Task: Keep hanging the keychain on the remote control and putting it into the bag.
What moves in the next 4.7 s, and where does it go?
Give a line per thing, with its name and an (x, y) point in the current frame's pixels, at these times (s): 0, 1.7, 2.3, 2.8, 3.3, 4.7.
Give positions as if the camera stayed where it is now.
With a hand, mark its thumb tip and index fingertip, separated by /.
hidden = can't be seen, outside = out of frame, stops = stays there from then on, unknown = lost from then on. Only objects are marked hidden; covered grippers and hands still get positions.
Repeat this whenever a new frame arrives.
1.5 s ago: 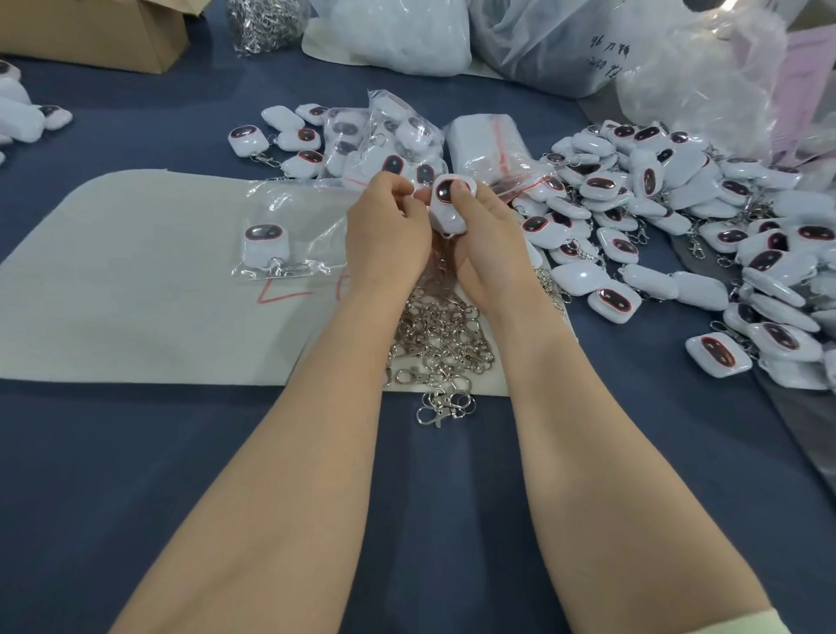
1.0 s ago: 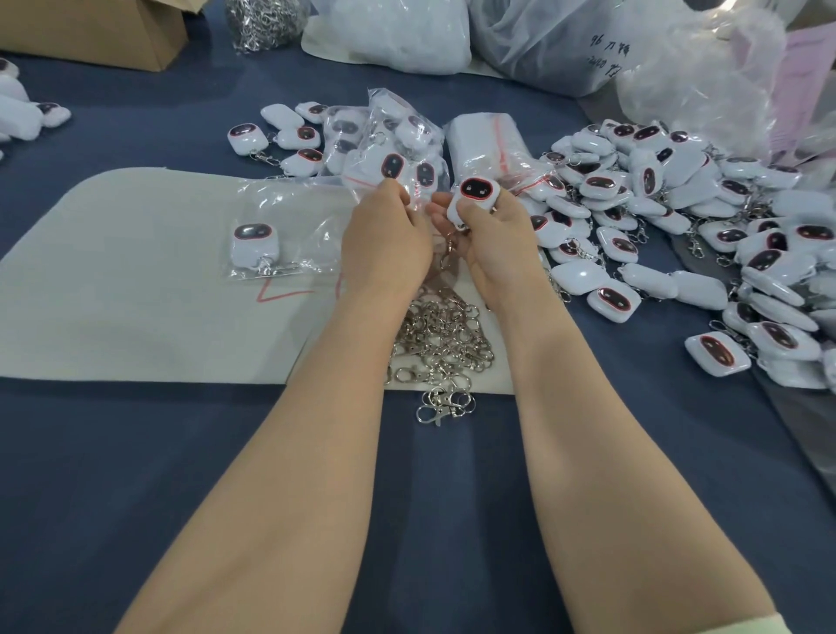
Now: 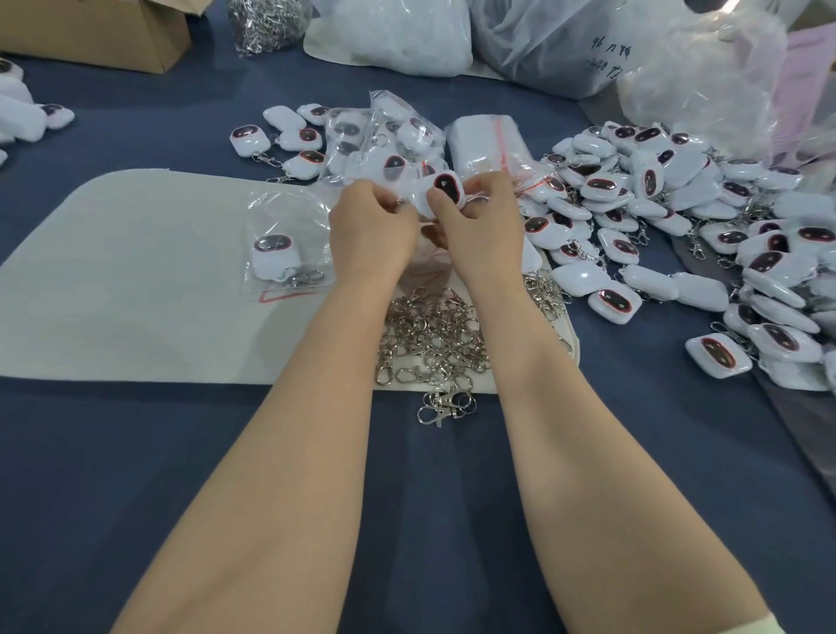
clear zip bag with red seal: (313, 242) (297, 232) (294, 261) stops
white remote with keychain: (439, 193) hidden (304, 234) stops
white remote with keychain: hidden (469, 215) (476, 179) (433, 184) (452, 196) (472, 170)
left hand: (401, 203)/(396, 194) (366, 100)/(390, 111) (416, 186)/(420, 197) (424, 197)/(439, 202) (431, 209)/(452, 195) (426, 203)/(395, 172)
right hand: (429, 193)/(459, 189) (465, 226)/(489, 206) (505, 168)/(483, 176) (436, 191)/(451, 183) (432, 199)/(444, 195) (453, 180)/(463, 189)

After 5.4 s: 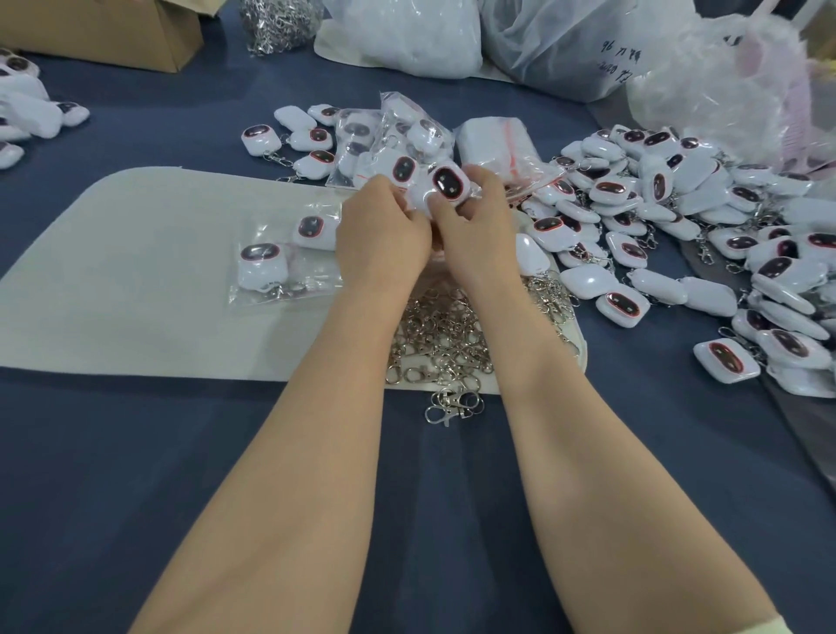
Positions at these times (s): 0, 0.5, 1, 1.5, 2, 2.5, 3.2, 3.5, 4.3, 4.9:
white remote with keychain: (530, 255) (530, 255) (484, 208) (463, 182) (464, 197) (455, 196) (439, 186) (454, 190) (446, 188) (426, 163)
left hand: (410, 201)/(403, 199) (414, 183)/(415, 179) (433, 205)/(435, 208) (451, 193)/(459, 198) (447, 202)/(461, 193) (442, 202)/(458, 187) (428, 169)/(427, 188) (441, 170)/(446, 177) (427, 181)/(441, 182) (410, 162)/(422, 164)
right hand: (432, 197)/(455, 177) (431, 212)/(409, 207) (468, 193)/(473, 180) (460, 180)/(449, 185) (447, 191)/(438, 194) (461, 192)/(438, 191) (434, 214)/(416, 194) (453, 187)/(430, 185) (435, 210)/(425, 186) (428, 181)/(422, 199)

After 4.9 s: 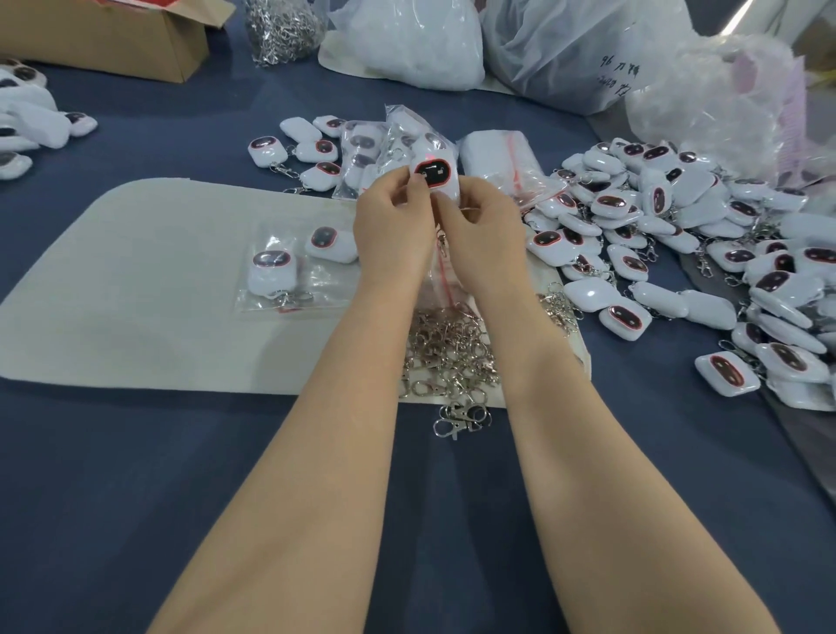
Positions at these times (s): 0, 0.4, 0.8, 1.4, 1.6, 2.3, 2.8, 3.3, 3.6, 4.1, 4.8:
white remote with keychain: (435, 179) (312, 142) (325, 162) (300, 164) stops
white remote with keychain: (553, 247) (553, 247) (553, 247) (502, 251) (485, 253) (491, 200) (471, 214) (459, 211) (457, 210) (461, 210) (451, 205)
left hand: (418, 176)/(429, 179) (328, 160)/(342, 160) (338, 152)/(347, 147) (420, 205)/(427, 203) (428, 207)/(442, 208) (461, 196)/(460, 186) (454, 216)/(465, 205) (441, 211)/(454, 197) (436, 213)/(450, 195) (440, 214)/(454, 197) (441, 188)/(442, 189)
right hand: (435, 196)/(429, 213) (333, 183)/(335, 182) (346, 189)/(335, 173) (528, 235)/(527, 199) (514, 235)/(513, 215) (495, 180)/(505, 187) (454, 208)/(452, 209) (457, 206)/(445, 205) (462, 204)/(442, 203) (445, 210)/(446, 205) (467, 199)/(439, 199)

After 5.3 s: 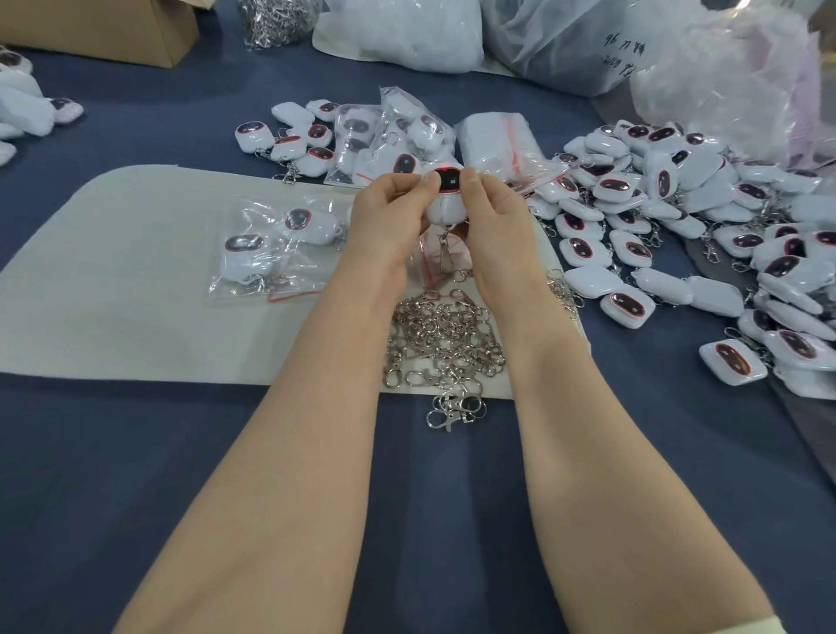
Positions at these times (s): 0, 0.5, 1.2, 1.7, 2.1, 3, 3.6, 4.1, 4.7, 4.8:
white remote with keychain: (445, 192) (455, 187) (455, 191) (450, 191) (446, 187) (470, 187) (467, 191) stops
left hand: (435, 181)/(431, 187) (439, 180)/(446, 176) (437, 185)/(444, 176) (432, 183)/(434, 175) (429, 180)/(431, 172) (416, 197)/(427, 191) (420, 198)/(433, 190) stops
right hand: (464, 174)/(436, 194) (466, 169)/(440, 177) (440, 185)/(435, 188) (449, 183)/(437, 182) (444, 183)/(431, 182) (455, 176)/(445, 184) (448, 174)/(446, 184) (455, 175)/(438, 180) (442, 189)/(439, 196) (445, 189)/(438, 196)

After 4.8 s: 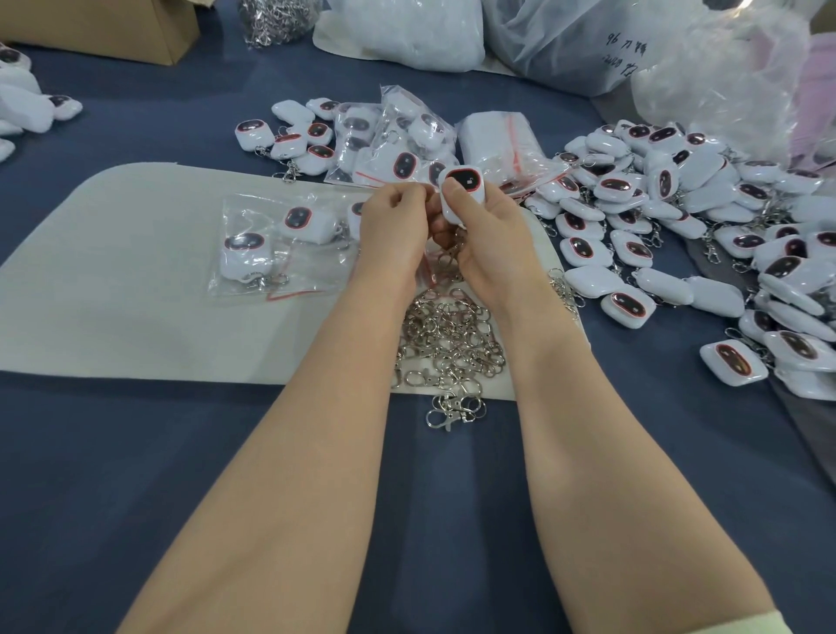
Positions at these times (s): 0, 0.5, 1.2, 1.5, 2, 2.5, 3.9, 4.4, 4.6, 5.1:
white remote with keychain: (461, 192) (453, 193) (457, 190) (452, 190) (460, 189) (274, 126) (305, 171) stops
white remote with keychain: (587, 251) (587, 251) (587, 251) (587, 251) (587, 251) (587, 251) hidden (468, 183) (462, 178) (470, 193)
left hand: (421, 197)/(434, 192) (431, 170)/(438, 188) (420, 187)/(440, 188) (417, 187)/(437, 188) (423, 189)/(437, 192) (290, 124)/(315, 133) (427, 185)/(435, 181) (473, 189)/(482, 201) (460, 184)/(464, 191) (454, 204)/(454, 195)
right hand: (445, 188)/(438, 195) (445, 189)/(427, 188) (438, 182)/(438, 183) (451, 178)/(433, 179) (448, 195)/(448, 184) (328, 160)/(332, 171) (515, 236)/(515, 215) (484, 151)/(457, 205) (470, 176)/(456, 181) (452, 198)/(455, 192)

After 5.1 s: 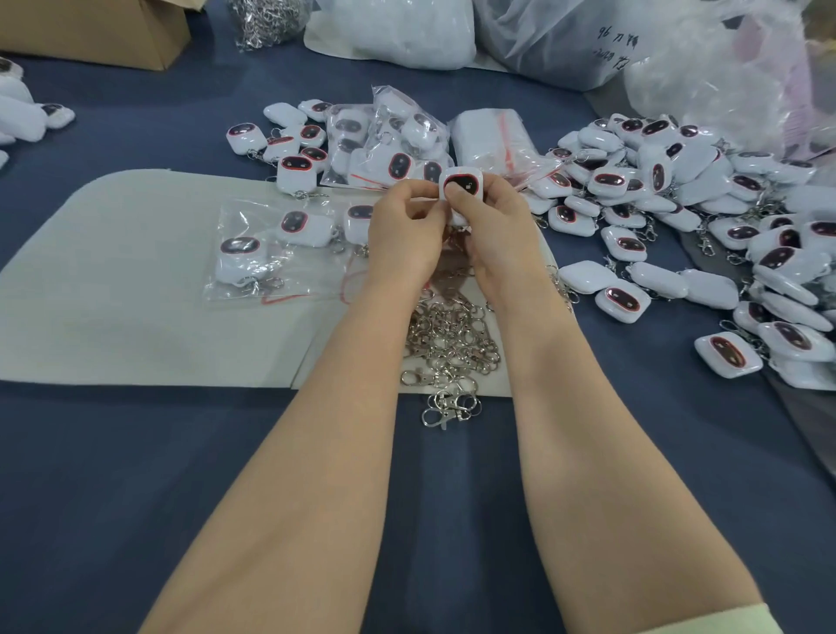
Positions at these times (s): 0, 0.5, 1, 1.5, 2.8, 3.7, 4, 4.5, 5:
clear zip bag with red seal: (300, 252) (300, 252) (300, 252) (300, 252) (309, 246) (320, 246) stops
white remote with keychain: (461, 192) (455, 191) (449, 189) (479, 182) (310, 258) stops
white remote with keychain: (572, 221) (572, 221) (572, 221) (572, 221) hidden (580, 214) (579, 209) (432, 175) (433, 186)
left hand: (446, 203)/(446, 194) (439, 205)/(443, 190) (431, 208)/(436, 187) (435, 194)/(413, 170) (411, 164)/(413, 153) (434, 214)/(423, 204) (436, 214)/(425, 207) (423, 176)/(435, 193) (421, 176)/(431, 195)
right hand: (444, 197)/(447, 191) (457, 183)/(440, 183) (441, 206)/(436, 185) (468, 194)/(471, 173) (419, 232)/(393, 231) (544, 231)/(552, 203) (537, 225)/(562, 207) (431, 192)/(440, 144) (446, 189)/(421, 187)

